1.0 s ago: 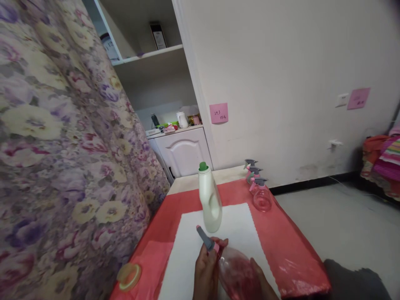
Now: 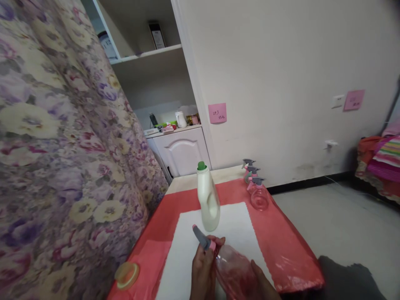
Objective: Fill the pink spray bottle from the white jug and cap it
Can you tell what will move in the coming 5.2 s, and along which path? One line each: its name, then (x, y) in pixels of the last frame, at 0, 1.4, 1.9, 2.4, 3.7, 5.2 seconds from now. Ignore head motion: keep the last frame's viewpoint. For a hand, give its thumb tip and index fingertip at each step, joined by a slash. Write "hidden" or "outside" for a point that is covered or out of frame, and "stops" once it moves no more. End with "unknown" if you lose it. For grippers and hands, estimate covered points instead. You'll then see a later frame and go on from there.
pink spray bottle: (232, 267) (233, 270) (228, 269) (233, 275) (229, 277) (231, 278)

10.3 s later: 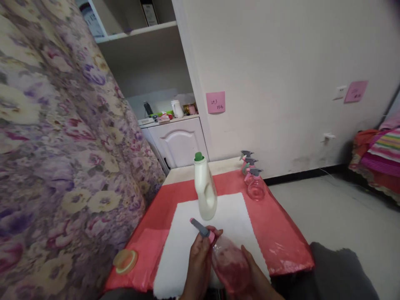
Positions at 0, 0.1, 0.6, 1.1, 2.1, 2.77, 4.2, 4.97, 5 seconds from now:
pink spray bottle: (228, 262) (229, 262) (223, 259) (227, 264) (230, 266) (226, 260) (225, 243) stops
left hand: (208, 235)/(212, 230) (209, 236)/(214, 230) (203, 237)/(207, 223) (210, 238)/(214, 234) (208, 240)/(219, 230) (216, 239)/(216, 231) (231, 250)/(221, 225) (225, 259)/(211, 228) (224, 261)/(211, 229)
right hand: (238, 243)/(217, 252) (237, 242)/(218, 246) (235, 248)/(218, 246) (235, 248)/(215, 252) (235, 244)/(220, 247) (236, 249)/(220, 249) (241, 241)/(231, 241) (237, 261)/(236, 238) (237, 262)/(236, 238)

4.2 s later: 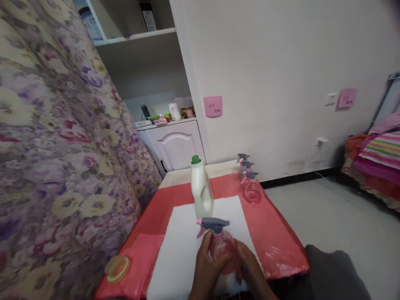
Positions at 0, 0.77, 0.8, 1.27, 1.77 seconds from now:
left hand: (228, 255)/(217, 229) (222, 264)/(208, 233) (220, 267)/(208, 233) (196, 262)/(193, 241) (188, 253)/(180, 238)
right hand: (237, 245)/(227, 245) (233, 267)/(233, 242) (233, 267)/(233, 242) (235, 266)/(233, 242) (233, 268)/(235, 239)

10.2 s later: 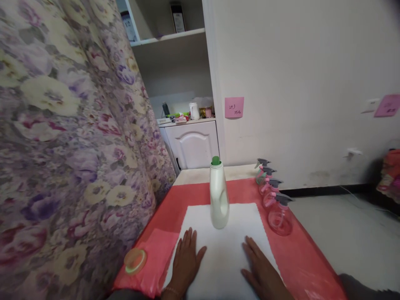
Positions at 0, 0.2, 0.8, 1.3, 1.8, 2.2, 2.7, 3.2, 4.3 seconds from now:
left hand: (203, 249)/(196, 233) (202, 245)/(195, 230) (202, 218)/(199, 209) (201, 217)/(195, 208) (202, 235)/(196, 223) (201, 238)/(196, 226) (199, 244)/(195, 231) (197, 243)/(193, 230) (196, 243)/(193, 231)
right hand: (248, 268)/(245, 245) (248, 268)/(247, 246) (248, 270)/(245, 250) (246, 268)/(245, 247) (246, 265)/(246, 244) (248, 263)/(249, 244) (248, 263)/(249, 244) (251, 258)/(249, 243) (251, 258)/(249, 243)

